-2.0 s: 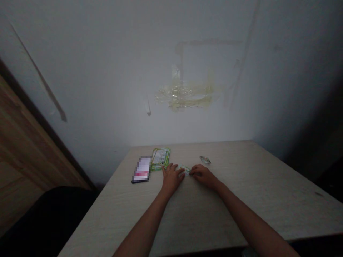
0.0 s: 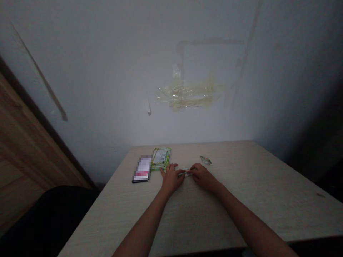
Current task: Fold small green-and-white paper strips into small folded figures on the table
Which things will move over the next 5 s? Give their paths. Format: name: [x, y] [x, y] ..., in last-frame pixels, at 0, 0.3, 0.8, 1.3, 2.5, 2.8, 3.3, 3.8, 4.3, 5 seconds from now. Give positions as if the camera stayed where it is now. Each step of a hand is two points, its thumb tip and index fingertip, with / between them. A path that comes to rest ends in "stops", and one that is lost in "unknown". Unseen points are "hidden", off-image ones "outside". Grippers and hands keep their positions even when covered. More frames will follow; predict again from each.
right hand: [194, 176]/[187, 173] [195, 175]/[186, 173] [194, 174]/[187, 173] [192, 176]/[188, 174] [190, 173]/[189, 174] [189, 174]/[189, 173] [189, 171]/[190, 172] stops

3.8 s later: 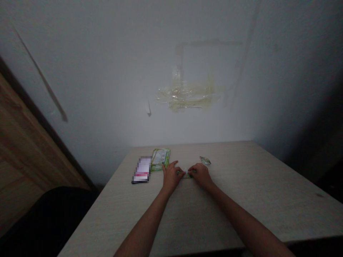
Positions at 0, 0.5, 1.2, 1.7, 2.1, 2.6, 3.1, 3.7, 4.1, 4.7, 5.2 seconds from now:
right hand: [190, 171]/[189, 171] [191, 171]/[189, 171] [190, 171]/[189, 170] [193, 170]/[192, 166] [195, 170]/[193, 164] [193, 170]/[192, 166] [191, 172]/[190, 170] [191, 169]/[189, 168] stops

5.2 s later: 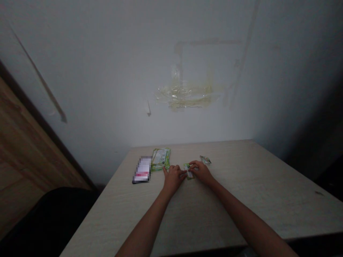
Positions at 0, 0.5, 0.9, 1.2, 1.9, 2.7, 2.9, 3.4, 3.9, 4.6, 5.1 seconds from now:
right hand: [191, 169]/[189, 165] [190, 170]/[189, 167] [191, 173]/[189, 168] [191, 176]/[191, 172] [191, 173]/[192, 170] [191, 172]/[191, 169] [190, 170]/[191, 168] [191, 172]/[191, 171] [191, 167]/[192, 167] [191, 169]/[192, 165] [191, 172]/[190, 167]

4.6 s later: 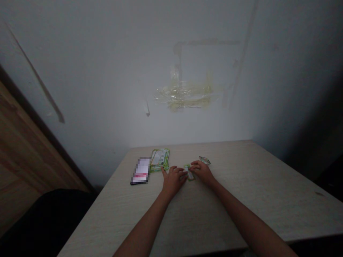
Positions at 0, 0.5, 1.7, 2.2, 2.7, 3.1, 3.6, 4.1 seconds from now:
right hand: [191, 169]/[191, 165] [191, 172]/[190, 167] [194, 181]/[193, 177] [193, 178]/[193, 175] [192, 173]/[191, 171] [190, 169]/[190, 167] [191, 168]/[189, 165] [191, 169]/[188, 163]

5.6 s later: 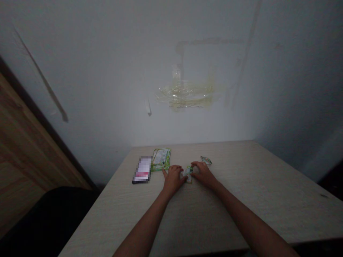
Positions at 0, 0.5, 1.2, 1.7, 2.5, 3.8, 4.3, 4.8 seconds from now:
left hand: [186, 177]/[184, 171] [185, 176]/[186, 168] [183, 173]/[183, 172] [181, 169]/[183, 169] [181, 173]/[182, 172] [186, 177]/[187, 174] stops
right hand: [193, 174]/[191, 164] [194, 168]/[193, 165] [196, 168]/[196, 168] [195, 167]/[195, 167] [195, 173]/[193, 173] [194, 172]/[192, 169] [194, 175]/[192, 171] [194, 175]/[193, 170]

